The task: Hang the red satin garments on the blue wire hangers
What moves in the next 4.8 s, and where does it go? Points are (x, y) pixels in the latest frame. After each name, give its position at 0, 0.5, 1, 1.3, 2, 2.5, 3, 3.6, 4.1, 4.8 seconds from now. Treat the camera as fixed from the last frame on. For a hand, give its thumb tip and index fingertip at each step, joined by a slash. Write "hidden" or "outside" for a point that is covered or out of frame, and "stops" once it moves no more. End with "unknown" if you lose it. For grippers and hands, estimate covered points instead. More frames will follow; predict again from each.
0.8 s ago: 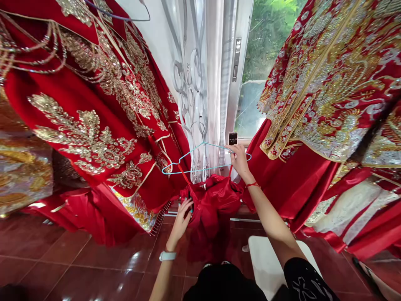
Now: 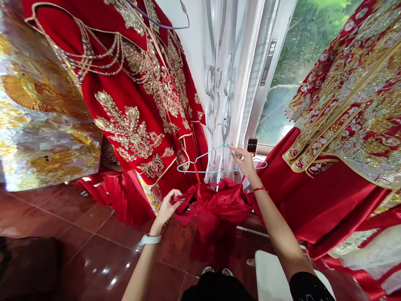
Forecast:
left hand: (183, 200)/(181, 198) (179, 188)/(182, 190) (184, 179)/(181, 168) (181, 162)/(184, 165) (197, 169)/(196, 164) stops
right hand: (233, 155)/(227, 147) (233, 154)/(227, 145) (231, 153)/(226, 147) (230, 152)/(226, 148) (233, 154)/(227, 148) (274, 174)/(274, 168) unknown

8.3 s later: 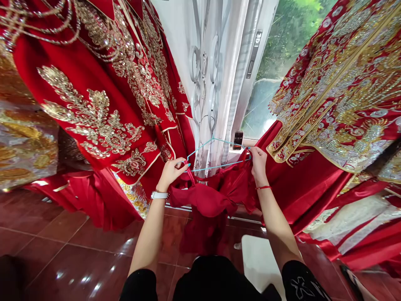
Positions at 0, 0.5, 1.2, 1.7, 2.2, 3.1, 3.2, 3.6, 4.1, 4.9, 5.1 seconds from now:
red satin dress: (210, 202) (210, 203) (208, 200) (209, 202) (202, 199) (202, 203) (202, 203) (203, 200) (204, 199) (209, 199) (211, 198)
light blue wire hanger: (215, 155) (215, 154) (213, 153) (213, 152) (209, 151) (202, 155) (202, 154) (209, 155) (208, 154) (213, 153) (213, 153)
right hand: (249, 148)/(251, 155) (245, 148)/(246, 151) (245, 159)/(245, 158) (226, 147)/(222, 141) (213, 141)/(210, 136) (204, 139)/(202, 137) (204, 139)/(202, 137) (204, 139)/(202, 138) (204, 138)/(203, 138) (249, 159)/(251, 159) (248, 161)/(246, 161)

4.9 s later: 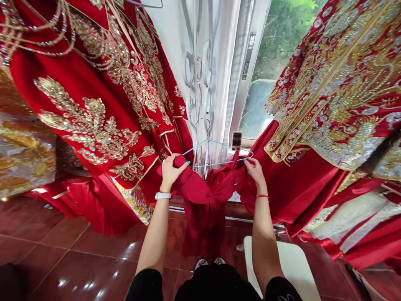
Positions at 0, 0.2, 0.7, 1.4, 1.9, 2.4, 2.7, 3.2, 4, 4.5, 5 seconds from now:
red satin dress: (208, 201) (210, 200) (212, 200) (210, 201) (210, 200) (206, 201) (205, 201) (203, 202) (204, 200) (193, 185) (198, 198)
light blue wire hanger: (211, 154) (212, 154) (212, 153) (214, 153) (213, 152) (212, 151) (211, 151) (210, 151) (201, 153) stops
left hand: (187, 162)/(182, 157) (187, 161)/(182, 158) (190, 163)/(184, 161) (188, 165)/(181, 161) (197, 167)/(189, 158) (235, 167)/(235, 165) (235, 168)/(234, 167) (234, 167)/(233, 165) (182, 162)/(170, 153) (216, 201)/(231, 192) (215, 246)/(229, 219)
right hand: (247, 159)/(249, 159) (246, 161)/(245, 161) (254, 147)/(249, 147) (234, 158)/(233, 150) (236, 158)/(234, 149) (237, 156)/(235, 152) (237, 156)/(234, 152) (233, 158)/(232, 152) stops

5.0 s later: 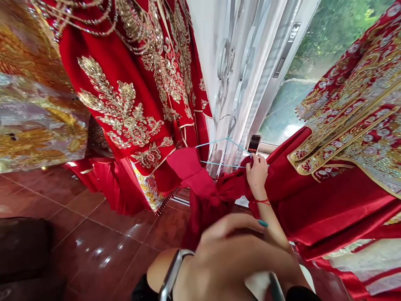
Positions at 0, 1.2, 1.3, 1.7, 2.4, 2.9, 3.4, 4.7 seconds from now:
red satin dress: (208, 196) (218, 197) (218, 194) (214, 198) (214, 211) (214, 217) (214, 217) (206, 211)
light blue wire hanger: (225, 154) (238, 153) (238, 153) (227, 151) (227, 151) (227, 151) (227, 151) (238, 157)
left hand: (235, 260)/(262, 238) (181, 149)/(182, 146) (178, 148)/(182, 144) (173, 158)/(175, 153) (187, 179)/(189, 177) (180, 180)/(182, 179) (187, 188)/(190, 186) (181, 170)/(181, 166)
right hand: (249, 163)/(249, 154) (265, 159)/(257, 156) (268, 162)/(260, 156) (264, 174)/(257, 168) (254, 187)/(249, 187) (246, 184)/(250, 192) (240, 181)/(241, 189) (231, 166)/(227, 167)

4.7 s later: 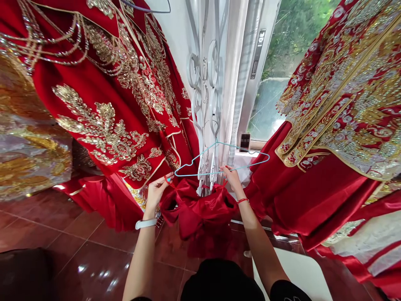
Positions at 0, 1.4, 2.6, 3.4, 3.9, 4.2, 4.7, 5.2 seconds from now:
red satin dress: (204, 215) (209, 211) (220, 210) (222, 212) (221, 212) (220, 209) (214, 208) (209, 210)
light blue wire hanger: (219, 159) (220, 157) (219, 158) (222, 163) (219, 162) (218, 160) (211, 157) (202, 158)
left hand: (174, 178)/(175, 174) (193, 167)/(196, 169) (191, 161)/(191, 168) (190, 162)/(189, 169) (190, 163)/(191, 168) (190, 163)/(192, 167) (186, 169)/(178, 159) (192, 214)/(188, 218)
right hand: (224, 167)/(221, 168) (225, 168)/(221, 169) (263, 162)/(262, 158) (264, 163)/(262, 160) (251, 159)/(251, 161) (247, 160)/(246, 160) (223, 148)/(219, 141) (211, 137)/(216, 145)

